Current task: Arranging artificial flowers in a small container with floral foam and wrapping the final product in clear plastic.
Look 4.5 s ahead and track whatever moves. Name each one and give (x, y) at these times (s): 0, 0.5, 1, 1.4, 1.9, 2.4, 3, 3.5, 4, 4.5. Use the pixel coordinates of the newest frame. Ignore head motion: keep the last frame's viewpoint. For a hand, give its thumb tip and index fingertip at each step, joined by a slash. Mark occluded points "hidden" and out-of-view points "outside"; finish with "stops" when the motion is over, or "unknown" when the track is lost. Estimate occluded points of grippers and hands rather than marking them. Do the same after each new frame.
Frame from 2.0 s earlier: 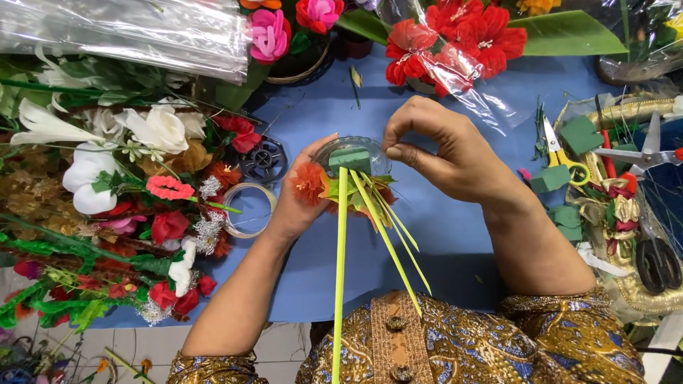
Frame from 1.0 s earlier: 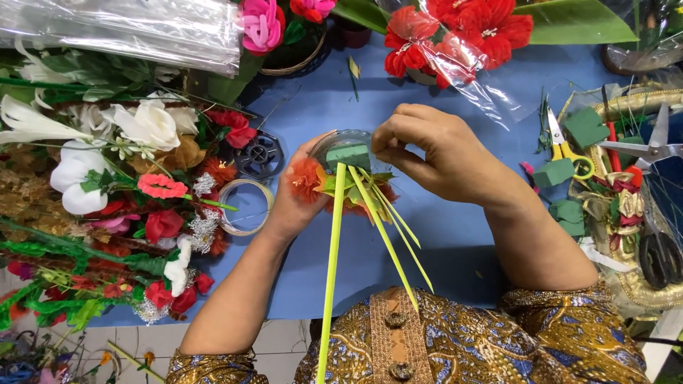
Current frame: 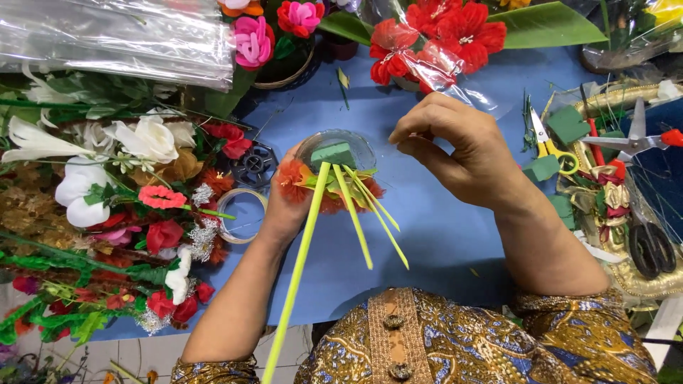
small clear dish with floral foam, orange flowers and long green leaves: (334, 164) (341, 175) stops
left hand: (329, 188)/(324, 142) (333, 215)/(321, 143) (336, 207)/(327, 148) (335, 200)/(326, 144) (335, 195)/(324, 141) (336, 194)/(326, 141) (337, 197)/(329, 145) (333, 197)/(325, 142) (343, 203)/(331, 145) (336, 201)/(325, 143)
right hand: (401, 138)/(394, 139) (376, 154)/(373, 138) (374, 160)/(374, 137) (369, 161)/(366, 141) (363, 159)/(360, 138) (364, 157)/(362, 125) (366, 162)/(372, 117) (359, 156)/(377, 147) (365, 163)/(376, 157) (364, 148)/(374, 147)

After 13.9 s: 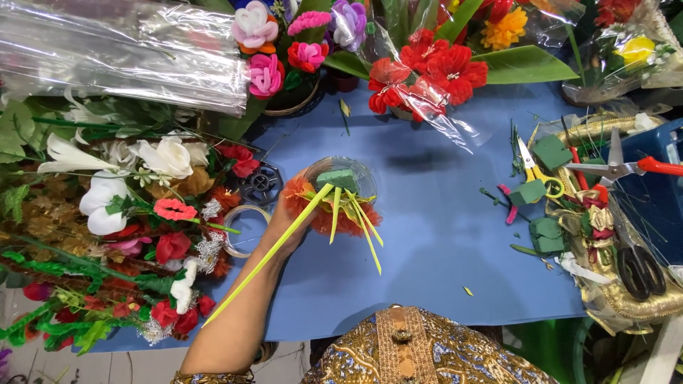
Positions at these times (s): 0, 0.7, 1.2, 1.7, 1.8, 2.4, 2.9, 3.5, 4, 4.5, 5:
left hand: (327, 207)/(322, 162) (326, 210)/(323, 161) (324, 178)/(352, 175) (330, 208)/(323, 161) (329, 210)/(322, 163) (330, 209)/(313, 159) (332, 209)/(314, 159) (333, 210)/(300, 158) (337, 210)/(302, 161) stops

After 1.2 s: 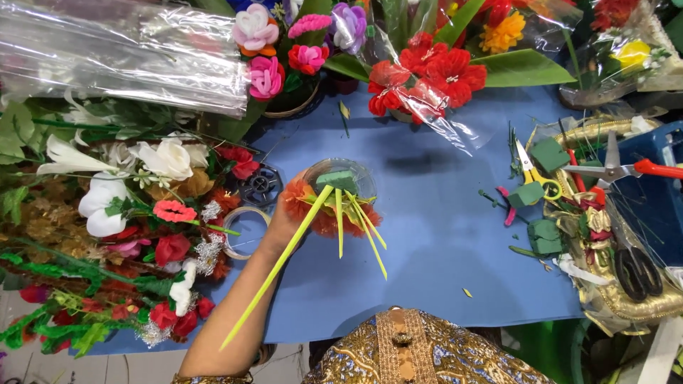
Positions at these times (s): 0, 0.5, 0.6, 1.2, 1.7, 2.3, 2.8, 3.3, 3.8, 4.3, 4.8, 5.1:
left hand: (323, 177)/(352, 174) (329, 207)/(322, 161) (328, 209)/(321, 163) (329, 208)/(313, 158) (332, 208)/(313, 158) (332, 209)/(299, 158) (336, 210)/(302, 161) (337, 213)/(309, 165) (338, 211)/(305, 162) (339, 211)/(304, 161) stops

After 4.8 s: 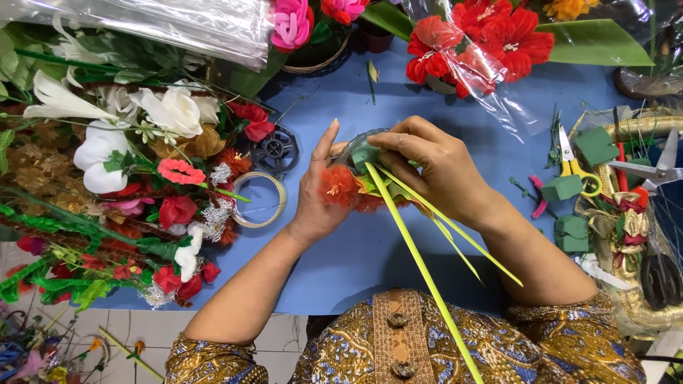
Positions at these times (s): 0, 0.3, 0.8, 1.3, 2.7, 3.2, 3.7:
left hand: (365, 187)/(331, 126) (363, 186)/(328, 123) (360, 186)/(326, 122) (360, 186)/(326, 120) (359, 185)/(319, 119) (365, 185)/(318, 120) (365, 183)/(321, 126)
right hand: (384, 149)/(370, 139) (383, 151)/(371, 140) (384, 157)/(371, 142) (386, 158)/(372, 142) (399, 152)/(381, 129) (400, 146)/(397, 130) (402, 143)/(398, 133)

